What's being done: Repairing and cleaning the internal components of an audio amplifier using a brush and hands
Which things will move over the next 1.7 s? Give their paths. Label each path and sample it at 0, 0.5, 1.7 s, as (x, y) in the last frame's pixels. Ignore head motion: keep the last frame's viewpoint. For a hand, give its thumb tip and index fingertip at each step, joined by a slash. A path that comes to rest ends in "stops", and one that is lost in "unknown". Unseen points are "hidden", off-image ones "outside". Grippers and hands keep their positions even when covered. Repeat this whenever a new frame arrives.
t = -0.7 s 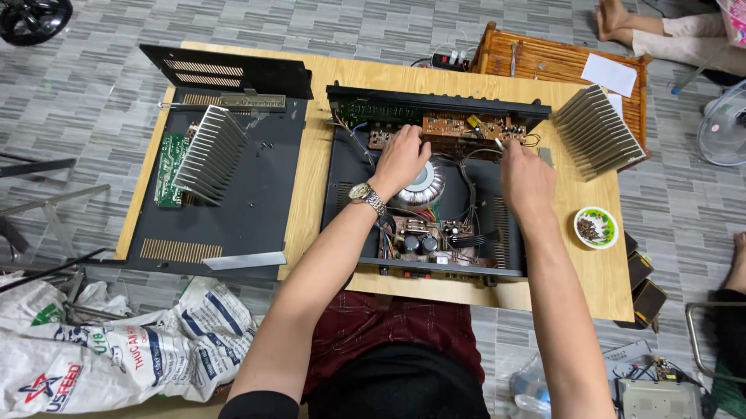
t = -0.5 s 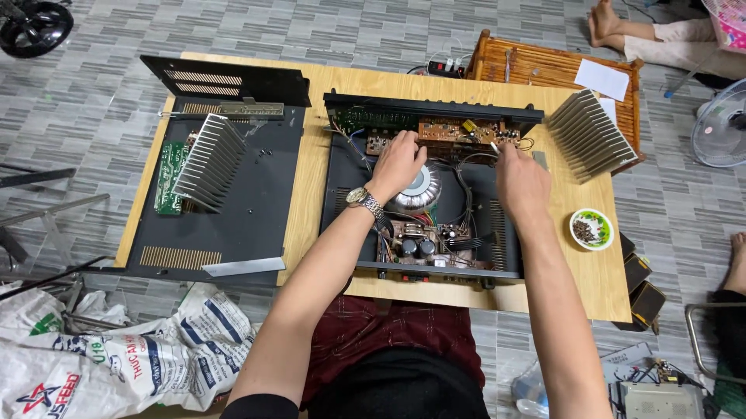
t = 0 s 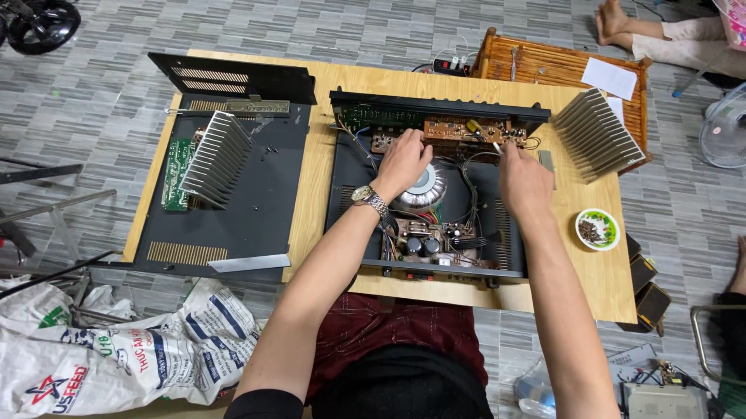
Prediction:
small brush with white handle and yellow head: (488, 140) (489, 139) (510, 152)
right hand: (506, 158)/(505, 153) (504, 159)/(504, 152) (532, 169)/(528, 165)

